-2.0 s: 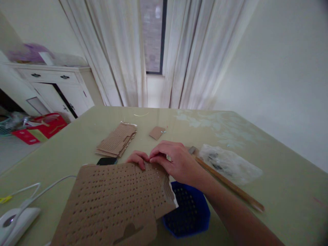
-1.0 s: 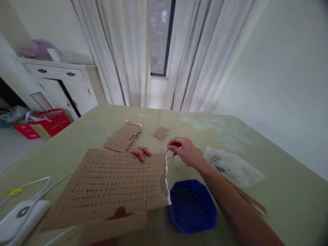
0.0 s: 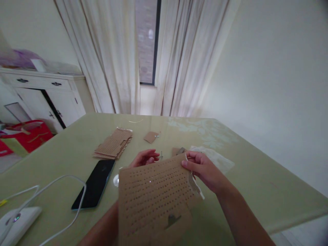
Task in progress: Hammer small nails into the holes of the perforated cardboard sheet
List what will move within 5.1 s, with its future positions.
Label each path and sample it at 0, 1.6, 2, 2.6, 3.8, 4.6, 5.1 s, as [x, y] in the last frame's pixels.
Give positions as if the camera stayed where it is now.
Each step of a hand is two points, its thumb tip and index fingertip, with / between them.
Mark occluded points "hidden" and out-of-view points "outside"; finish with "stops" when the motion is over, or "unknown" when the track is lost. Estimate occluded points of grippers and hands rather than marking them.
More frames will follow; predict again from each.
perforated cardboard sheet: [156, 197] [185, 185] [185, 185] [185, 185] [185, 185] [185, 185] [189, 187]
wooden-handled hammer: [181, 151] [181, 151] [202, 163] [209, 158] [217, 151] stops
small nail: hidden [145, 158] [144, 162] [154, 158] [163, 170] stops
right hand: [179, 162]/[178, 163] [203, 169]/[195, 165] [205, 168]/[196, 165] [203, 161]/[203, 160] [212, 158]/[212, 159] stops

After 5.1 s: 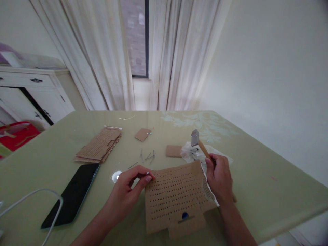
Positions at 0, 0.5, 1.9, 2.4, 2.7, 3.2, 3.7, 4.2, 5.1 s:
perforated cardboard sheet: [178, 198] [180, 202] [185, 210] [195, 212] [178, 201] [175, 201] stops
wooden-handled hammer: [210, 160] [219, 161] [230, 207] [244, 207] [222, 197] [218, 196] [215, 197] [214, 196] [222, 189]
small nail: [150, 174] [148, 176] [157, 175] [158, 173] [148, 165] [155, 169] stops
left hand: [150, 175]/[153, 179] [150, 177]/[151, 182] [155, 180]/[158, 184] [149, 180]/[155, 183] [141, 168]/[144, 170] [150, 173]/[152, 173] [151, 173]/[153, 175] stops
right hand: [208, 159]/[207, 157] [215, 157]/[215, 157] [214, 202]/[213, 203] [224, 201]/[226, 200] [205, 193]/[207, 194] [200, 192]/[202, 194] [199, 193]/[201, 196] [199, 193]/[200, 193] [212, 184]/[213, 195]

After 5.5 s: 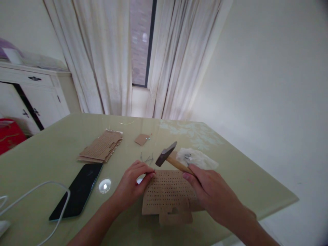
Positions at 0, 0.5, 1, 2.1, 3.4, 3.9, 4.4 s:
wooden-handled hammer: [191, 174] [185, 176] [188, 174] [201, 154] [201, 163] [203, 163] [191, 167]
small nail: [154, 172] [155, 172] [154, 173] [150, 179] hidden hidden hidden
small nail: hidden hidden hidden [140, 158] [153, 171] [154, 172] [156, 173]
left hand: [153, 172]/[154, 176] [154, 172]/[155, 177] [154, 174]/[155, 177] [137, 161]/[140, 159] [151, 174]/[152, 176] [153, 174]/[155, 176] [155, 174]/[157, 176]
right hand: [184, 174]/[189, 183] [181, 176]/[185, 185] [180, 174]/[184, 183] [197, 145]/[191, 149] [197, 150]/[191, 152] [198, 151]/[192, 157] [187, 171]/[188, 179]

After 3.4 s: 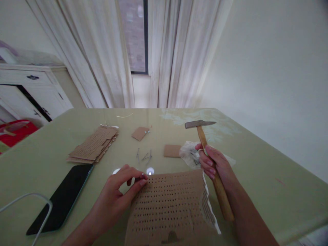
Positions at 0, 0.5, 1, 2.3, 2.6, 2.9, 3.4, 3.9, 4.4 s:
perforated cardboard sheet: [170, 210] [170, 210] [170, 210] [170, 210] [169, 203] [169, 203] [170, 211] stops
wooden-handled hammer: [211, 164] [214, 165] [194, 176] [191, 190] [190, 194] [190, 193] [202, 159] [207, 162] [207, 163]
small nail: [146, 176] [148, 178] [152, 176] [152, 176] [151, 180] [150, 184] [147, 191] [144, 191] [144, 191]
left hand: [143, 180]/[145, 181] [145, 180]/[148, 183] [148, 180]/[151, 182] [148, 182]/[151, 184] [152, 187]/[150, 179] [151, 188]/[150, 172] [147, 193]/[152, 176] [137, 169]/[139, 167] [133, 168]/[136, 166]
right hand: [205, 147]/[197, 149] [206, 150]/[198, 155] [187, 183]/[190, 192] [183, 191]/[185, 201] [182, 194]/[185, 203] [183, 194]/[185, 202] [196, 144]/[189, 149] [202, 146]/[194, 148] [201, 146]/[194, 148]

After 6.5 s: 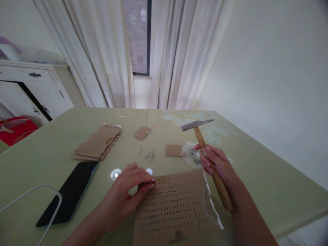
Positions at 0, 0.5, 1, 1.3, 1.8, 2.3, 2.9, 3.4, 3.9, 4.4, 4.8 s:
perforated cardboard sheet: [176, 207] [176, 207] [176, 207] [174, 204] [173, 194] [170, 190] [168, 194] [169, 190] [167, 189] [165, 197] [165, 197]
wooden-handled hammer: [209, 160] [207, 183] [199, 192] [199, 195] [203, 176] [202, 168] [196, 172] [200, 161] [194, 162] [192, 173] [192, 171]
small nail: [154, 182] [156, 180] [158, 181] [156, 178] [154, 172] [152, 169] stops
left hand: [152, 183]/[154, 187] [154, 182]/[156, 188] [155, 184]/[156, 189] [153, 181]/[155, 184] [150, 177]/[156, 177] [148, 173]/[153, 174] [149, 173]/[153, 176] [149, 170]/[150, 177] stops
right hand: [204, 148]/[196, 151] [196, 189]/[197, 199] [191, 193]/[197, 205] [195, 198]/[196, 203] [199, 172]/[198, 177] [197, 165]/[193, 172] [193, 171]/[191, 176] [192, 158]/[191, 167] [189, 160]/[189, 167] [185, 173]/[188, 184] [183, 172]/[186, 182]

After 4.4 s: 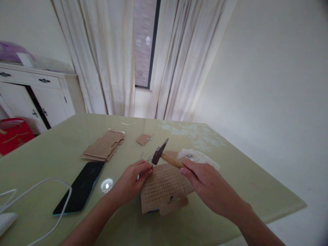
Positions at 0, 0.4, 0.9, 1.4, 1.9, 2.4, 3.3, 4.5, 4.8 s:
perforated cardboard sheet: [166, 187] [166, 187] [166, 187] [166, 184] [164, 183] [167, 186] [168, 194] stops
wooden-handled hammer: [187, 168] [186, 166] [185, 174] [185, 173] [182, 181] [194, 159] [194, 162] stops
small nail: hidden hidden hidden hidden hidden [145, 178] [138, 190] hidden hidden
small nail: hidden hidden hidden hidden hidden [147, 177] [141, 190] hidden hidden
small nail: [153, 168] [152, 169] [153, 171] [153, 170] [152, 173] [150, 176] [144, 189] hidden hidden
small nail: hidden hidden hidden hidden hidden hidden [142, 155] [152, 175] [153, 175]
left hand: [151, 169]/[151, 176] [151, 170]/[152, 176] [152, 171]/[152, 176] [153, 174]/[155, 175] [155, 181]/[156, 168] [155, 182]/[150, 176] [140, 165]/[142, 159] [150, 175]/[150, 180] [150, 174]/[150, 179]
right hand: [181, 167]/[184, 177] [180, 167]/[182, 176] [179, 171]/[181, 179] [179, 172]/[180, 180] [177, 178]/[179, 187] [186, 149]/[183, 155] stops

